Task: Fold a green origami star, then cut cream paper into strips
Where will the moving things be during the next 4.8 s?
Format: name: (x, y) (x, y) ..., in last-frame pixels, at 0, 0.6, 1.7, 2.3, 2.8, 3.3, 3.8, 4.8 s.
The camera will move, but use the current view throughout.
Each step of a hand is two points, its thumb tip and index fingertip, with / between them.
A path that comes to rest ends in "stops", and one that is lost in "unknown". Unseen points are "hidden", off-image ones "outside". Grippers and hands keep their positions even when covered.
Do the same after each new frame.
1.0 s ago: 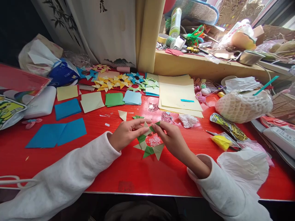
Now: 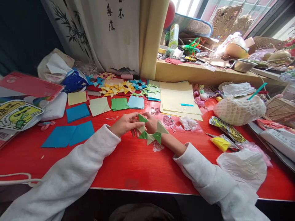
green and cream origami star ring: (150, 131) (133, 111) (152, 147) (154, 143) (156, 139) stops
cream folded paper unit: hidden hidden (161, 124) (162, 127) (168, 122) (167, 121) (166, 128) (162, 131)
left hand: (145, 124)/(144, 122) (125, 102)/(128, 102) (153, 137)/(149, 139) (152, 134)/(150, 136) (151, 132)/(151, 134) (150, 134)/(151, 133) stops
right hand: (140, 124)/(138, 120) (126, 123)/(126, 120) (161, 123)/(161, 122) (161, 126)/(158, 127) (168, 124)/(168, 115) (164, 125)/(162, 120) (164, 132)/(160, 129) (163, 134)/(159, 132)

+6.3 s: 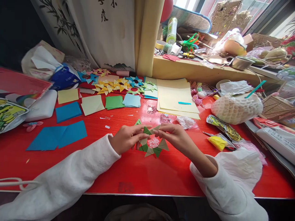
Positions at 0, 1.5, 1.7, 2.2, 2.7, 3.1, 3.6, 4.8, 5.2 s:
green and cream origami star ring: (152, 142) (149, 137) (146, 142) (146, 130) (150, 129) (152, 134) (149, 131) stops
cream folded paper unit: (155, 131) (148, 125) (148, 128) (141, 120) (141, 119) (142, 126) (144, 132) hidden hidden
green folded paper unit: (138, 123) hidden (148, 122) (149, 122) (156, 113) (160, 113) (158, 127) (155, 129) (154, 129)
left hand: (148, 135)/(152, 128) (143, 129)/(144, 128) (144, 132)/(142, 130) (141, 125)/(139, 122) (143, 126)/(143, 123) (144, 129)/(145, 128) (144, 133)/(147, 129) stops
right hand: (156, 132)/(155, 139) (148, 126)/(144, 122) (151, 122)/(149, 120) (153, 119)/(151, 116) (158, 116)/(158, 108) (157, 115)/(156, 105) (155, 127)/(149, 126) (157, 131)/(151, 129) (157, 131)/(151, 129)

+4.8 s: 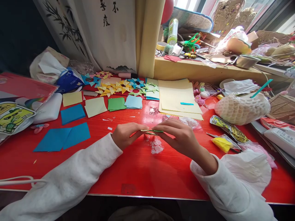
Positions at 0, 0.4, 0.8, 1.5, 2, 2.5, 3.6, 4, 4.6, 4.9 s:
green folded paper unit: (157, 131) (156, 130) (156, 131) (156, 132) (154, 128) (152, 123) hidden hidden hidden hidden
left hand: (143, 133)/(148, 130) (144, 133)/(149, 130) (144, 133)/(149, 130) (146, 134)/(149, 129) (147, 134)/(149, 125) (146, 130)/(148, 123) (142, 124)/(142, 121) stops
right hand: (159, 132)/(153, 131) (159, 132)/(153, 131) (158, 133)/(153, 131) (157, 133)/(152, 132) (157, 126)/(158, 136) (158, 124)/(153, 125) (159, 128)/(152, 124) stops

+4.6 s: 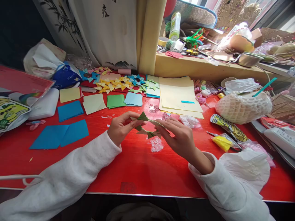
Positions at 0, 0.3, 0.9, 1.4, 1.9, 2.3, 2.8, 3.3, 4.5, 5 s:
green and cream origami star ring: (148, 126) (148, 126) (148, 127) (149, 129) (147, 139) (147, 139) (146, 127) (148, 136) (145, 135) (145, 133)
left hand: (142, 122)/(142, 119) (142, 123)/(143, 119) (143, 122)/(143, 120) (144, 125)/(145, 123) (146, 127)/(147, 131) (146, 127)/(147, 131) (140, 117)/(139, 117) (144, 125)/(144, 127) (143, 123)/(143, 123) (143, 122)/(143, 125)
right hand: (159, 128)/(153, 122) (160, 128)/(152, 122) (160, 127)/(152, 122) (158, 127)/(151, 126) (152, 129)/(147, 134) (152, 128)/(150, 132) (155, 121)/(153, 122) (153, 125)/(150, 127) (151, 125)/(149, 126) (152, 124)/(149, 122)

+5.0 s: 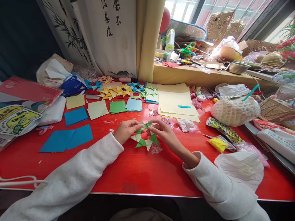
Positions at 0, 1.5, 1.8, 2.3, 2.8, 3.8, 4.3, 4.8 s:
green and cream origami star ring: (146, 136) (144, 134) (145, 138) (144, 140) (144, 138) (136, 128) (151, 81) hidden
left hand: (144, 126)/(143, 129) (143, 124)/(143, 126) (145, 128)/(145, 131) (146, 130)/(144, 133) (144, 127)/(144, 129) (133, 115)/(134, 116) (127, 111)/(131, 116) (127, 111)/(131, 117)
right hand: (151, 128)/(149, 126) (153, 128)/(151, 124) (152, 130)/(150, 128) (151, 130)/(148, 133) (151, 131)/(147, 133) (149, 124)/(149, 128) (160, 81)/(160, 82) unknown

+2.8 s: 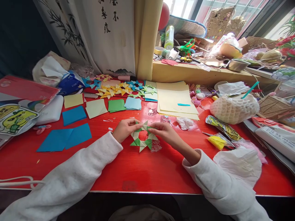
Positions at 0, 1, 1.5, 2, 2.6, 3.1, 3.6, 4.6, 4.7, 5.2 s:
green and cream origami star ring: (143, 136) (135, 126) (150, 78) hidden hidden hidden (141, 84) stops
yellow origami star ring: (124, 88) (124, 88) (124, 88) (124, 88) (124, 88) (124, 88) (124, 88) (117, 87) (117, 87) (105, 84)
left hand: (144, 125)/(144, 127) (132, 113)/(133, 114) (126, 110)/(130, 114) (125, 109)/(130, 115) (125, 109)/(131, 116) (125, 109)/(131, 116) (125, 110)/(131, 117) (127, 111)/(131, 117) stops
right hand: (150, 130)/(147, 132) (148, 122)/(148, 126) (160, 79)/(159, 80) unknown

